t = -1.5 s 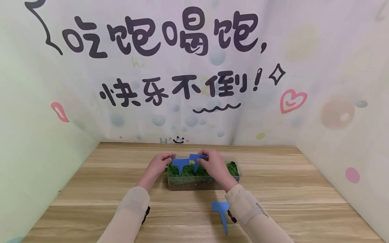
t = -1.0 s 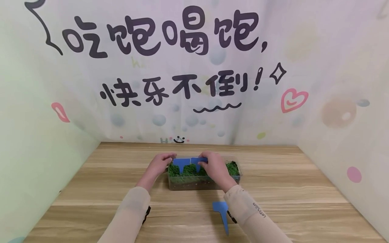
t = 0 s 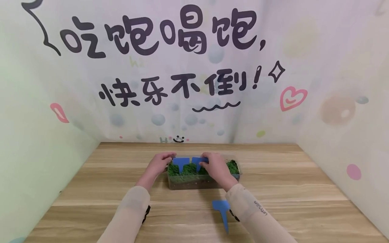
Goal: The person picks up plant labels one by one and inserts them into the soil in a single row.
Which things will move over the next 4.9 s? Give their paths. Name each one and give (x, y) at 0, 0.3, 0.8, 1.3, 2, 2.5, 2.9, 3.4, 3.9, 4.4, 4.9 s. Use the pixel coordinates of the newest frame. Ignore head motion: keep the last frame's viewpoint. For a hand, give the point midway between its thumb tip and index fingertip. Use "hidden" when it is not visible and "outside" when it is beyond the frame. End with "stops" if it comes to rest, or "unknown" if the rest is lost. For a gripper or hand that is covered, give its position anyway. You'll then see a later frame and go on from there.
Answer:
right hand: (198, 163) (201, 162) (204, 161) (207, 161) (211, 162) (214, 166) (215, 172) (217, 183) (218, 193) (221, 201) (223, 210)

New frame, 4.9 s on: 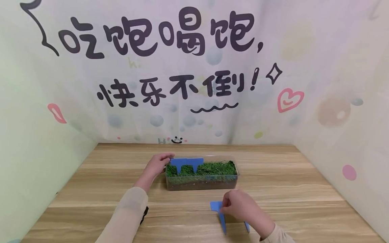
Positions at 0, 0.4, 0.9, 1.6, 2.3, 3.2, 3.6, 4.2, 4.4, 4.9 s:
blue T-shaped plant label: (220, 211) (220, 210) (220, 208) (216, 211) (215, 211) (217, 209) (217, 207) (218, 204) (219, 202) (220, 199)

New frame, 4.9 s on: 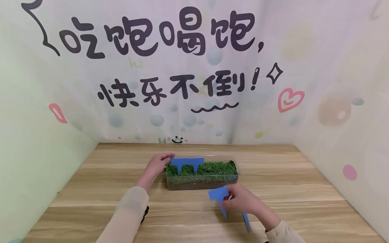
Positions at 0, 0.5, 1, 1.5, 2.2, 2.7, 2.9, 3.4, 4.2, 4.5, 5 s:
blue T-shaped plant label: (220, 198) (220, 192) (220, 183) (220, 172) (220, 162) (219, 157) (218, 157) (217, 157) (216, 158) stops
right hand: (220, 203) (219, 197) (220, 188) (220, 177) (218, 166) (218, 161) (217, 160) (216, 159) stops

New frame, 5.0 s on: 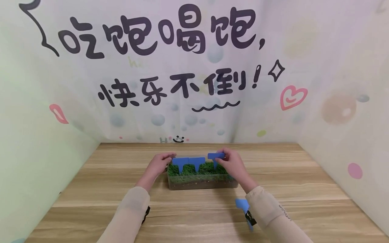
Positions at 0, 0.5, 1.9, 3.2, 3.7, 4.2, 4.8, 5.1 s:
right hand: (215, 157) (215, 160) (216, 162) (218, 159) (223, 158) (227, 158) (234, 162) (237, 168)

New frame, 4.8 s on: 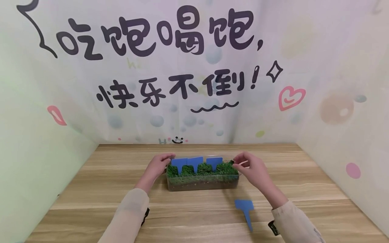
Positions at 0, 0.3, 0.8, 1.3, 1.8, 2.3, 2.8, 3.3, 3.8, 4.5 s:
blue T-shaped plant label: (246, 209) (246, 209) (246, 209) (246, 209) (242, 208) (239, 209) (237, 206) (238, 192) (241, 178) (238, 155)
right hand: (233, 163) (236, 169) (237, 183) (242, 206) (246, 214) (246, 215) (240, 210) (239, 197) (239, 182) (234, 158)

